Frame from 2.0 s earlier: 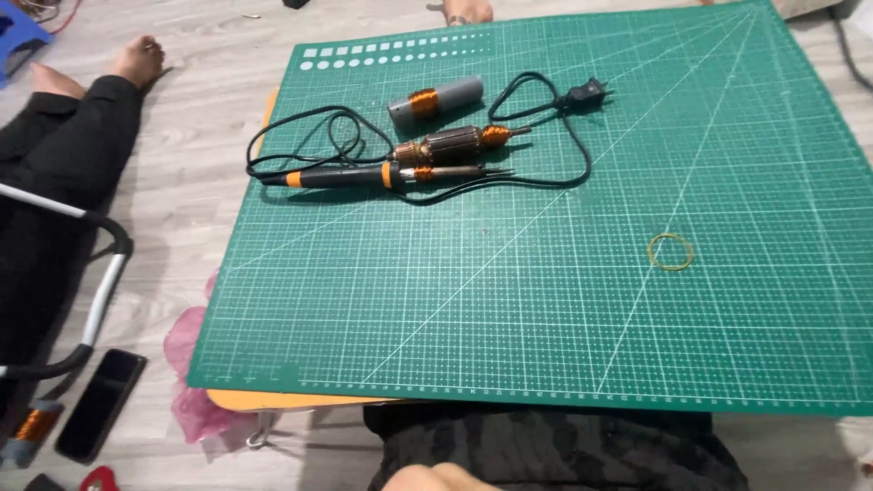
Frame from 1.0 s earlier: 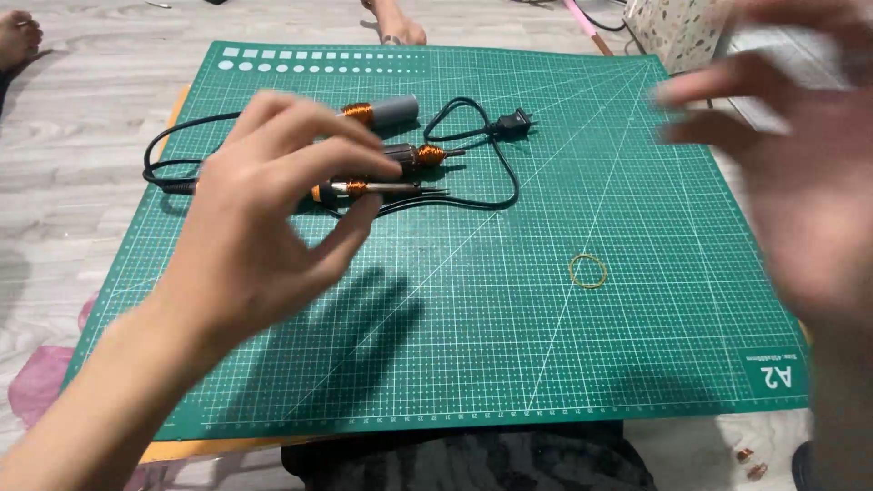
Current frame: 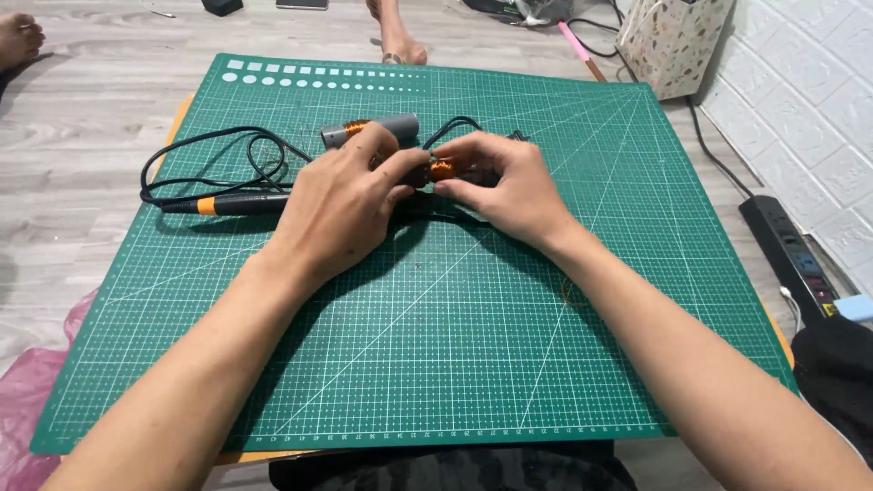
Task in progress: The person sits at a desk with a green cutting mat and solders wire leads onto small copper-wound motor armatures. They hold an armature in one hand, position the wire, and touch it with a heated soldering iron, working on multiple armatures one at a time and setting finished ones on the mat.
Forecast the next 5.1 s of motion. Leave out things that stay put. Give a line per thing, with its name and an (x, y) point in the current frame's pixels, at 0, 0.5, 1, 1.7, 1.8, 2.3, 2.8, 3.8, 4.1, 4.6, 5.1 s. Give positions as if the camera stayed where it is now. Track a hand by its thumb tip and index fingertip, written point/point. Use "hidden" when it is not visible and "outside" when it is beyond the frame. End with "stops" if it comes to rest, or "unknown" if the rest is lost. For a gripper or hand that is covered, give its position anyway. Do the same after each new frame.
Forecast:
black and orange soldering iron: (276, 203) (276, 203) (276, 203) (276, 203) (276, 203) (276, 203) (319, 187) (370, 197) stops
copper-wound motor armature: (415, 172) (415, 155) (412, 154) (422, 175) (422, 177) (422, 177) (423, 167) (429, 215) stops
left hand: (403, 181)/(421, 156) (402, 167)/(427, 126) (399, 166)/(424, 125) (299, 151)/(292, 124) (299, 158)/(299, 135) (322, 160)/(326, 151) (363, 184)/(356, 176) (417, 188)/(405, 175) (404, 189)/(404, 175) stops
right hand: (438, 191)/(434, 151) (452, 173)/(442, 141) (444, 174)/(444, 119) (460, 181)/(454, 151) (459, 184)/(450, 157) (462, 181)/(449, 163) (464, 176)/(453, 160) (432, 194)/(428, 165) stops

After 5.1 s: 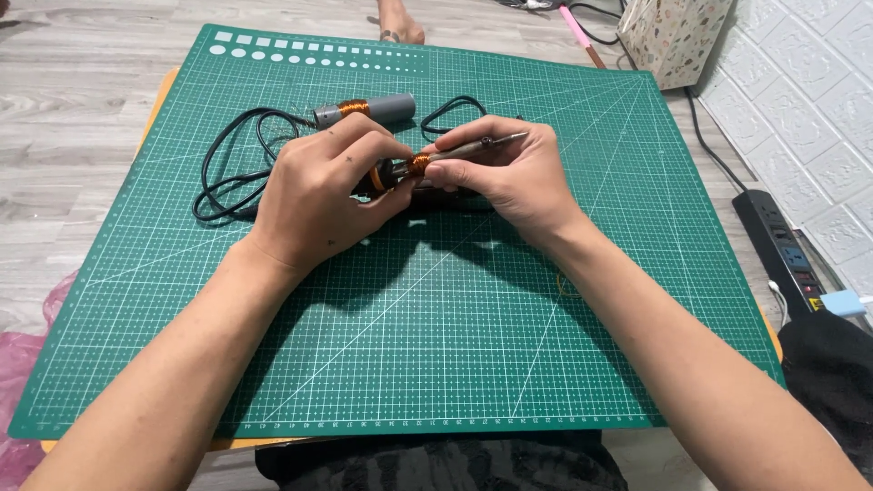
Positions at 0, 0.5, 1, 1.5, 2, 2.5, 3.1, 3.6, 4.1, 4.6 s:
black and orange soldering iron: (378, 176) (379, 176) (378, 178) (377, 172) (408, 173) (439, 159) (444, 158) (437, 156) (400, 176) (383, 178)
left hand: (406, 178)/(401, 153) (407, 179)/(400, 153) (412, 176)/(402, 151) (404, 155)/(398, 149) (414, 146)/(411, 151) (428, 151)/(418, 157) (428, 161)/(431, 166) (433, 169)/(433, 171) (423, 175)/(426, 152) (405, 170)/(403, 153)

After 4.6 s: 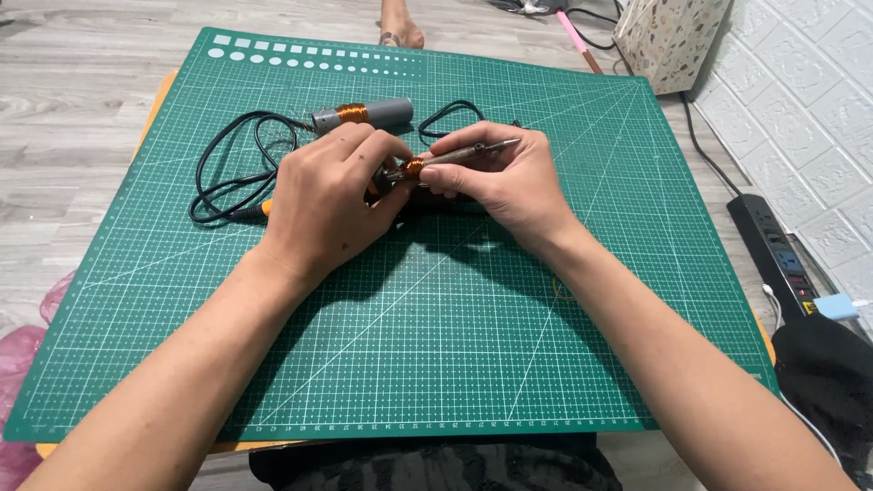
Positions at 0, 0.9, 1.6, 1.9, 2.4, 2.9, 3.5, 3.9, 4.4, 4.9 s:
black and orange soldering iron: (381, 181) (390, 189) (399, 180) (408, 171) (415, 169) (410, 164) (392, 181) stops
left hand: (402, 174)/(401, 157) (419, 188)/(416, 161) (413, 176)/(421, 154) (413, 171)/(425, 148) (415, 163)/(420, 153) (419, 165)/(432, 135) (421, 181)/(428, 153) stops
right hand: (431, 176)/(431, 152) (422, 201)/(424, 162) (436, 190)/(428, 158) (434, 183)/(425, 147) (437, 183)/(426, 146) (440, 176)/(425, 133) (449, 184)/(428, 139) (456, 189)/(421, 168) (442, 183)/(425, 171) (443, 189)/(426, 173)

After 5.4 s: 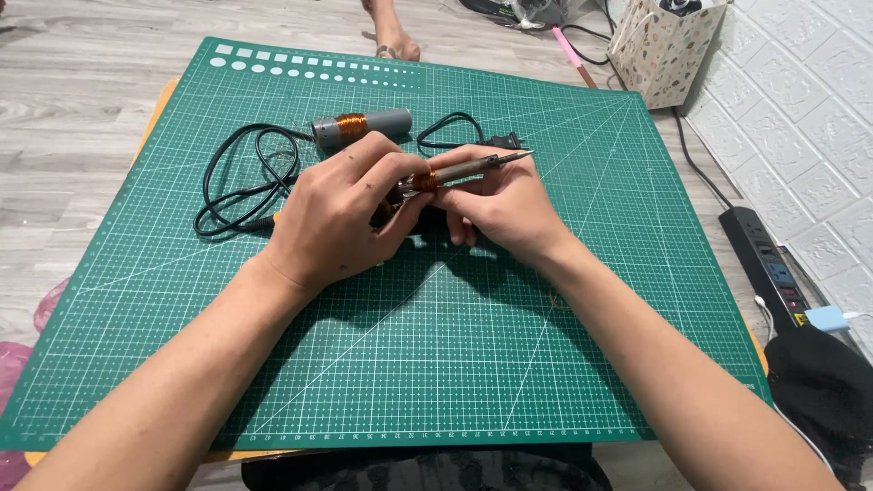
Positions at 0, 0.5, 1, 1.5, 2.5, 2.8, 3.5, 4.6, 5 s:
black and orange soldering iron: (393, 194) (393, 194) (390, 193) (391, 198) (371, 176) (348, 159) (337, 169) (346, 175) (336, 167)
left hand: (423, 186)/(426, 166) (423, 187)/(425, 167) (421, 182)/(419, 167) (424, 196)/(437, 156) (400, 168)/(399, 122) (372, 149)/(367, 130) (365, 168)/(356, 162) (330, 138)/(329, 110) (325, 123)/(315, 90)
right hand: (438, 199)/(425, 173) (440, 197)/(424, 169) (435, 196)/(424, 170) (448, 203)/(425, 175) (468, 155)/(466, 103) (464, 150)/(470, 112) (447, 178)/(434, 177) stops

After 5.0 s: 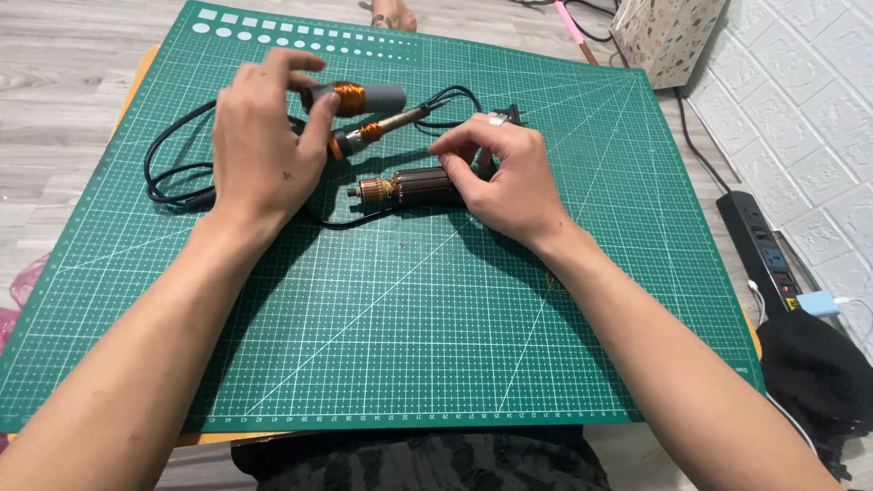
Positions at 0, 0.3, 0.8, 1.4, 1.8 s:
gray tube with copper coil: (356, 98) (346, 56) (429, 128) (444, 109) (423, 111)
left hand: (325, 97)/(315, 61) (320, 53)/(302, 29) (403, 133)/(393, 72) (363, 112)/(338, 93) (407, 130)/(401, 130)
right hand: (449, 158)/(435, 158) (449, 154)/(438, 133) (436, 154)/(436, 113) (443, 133)/(454, 103) (424, 147)/(431, 111)

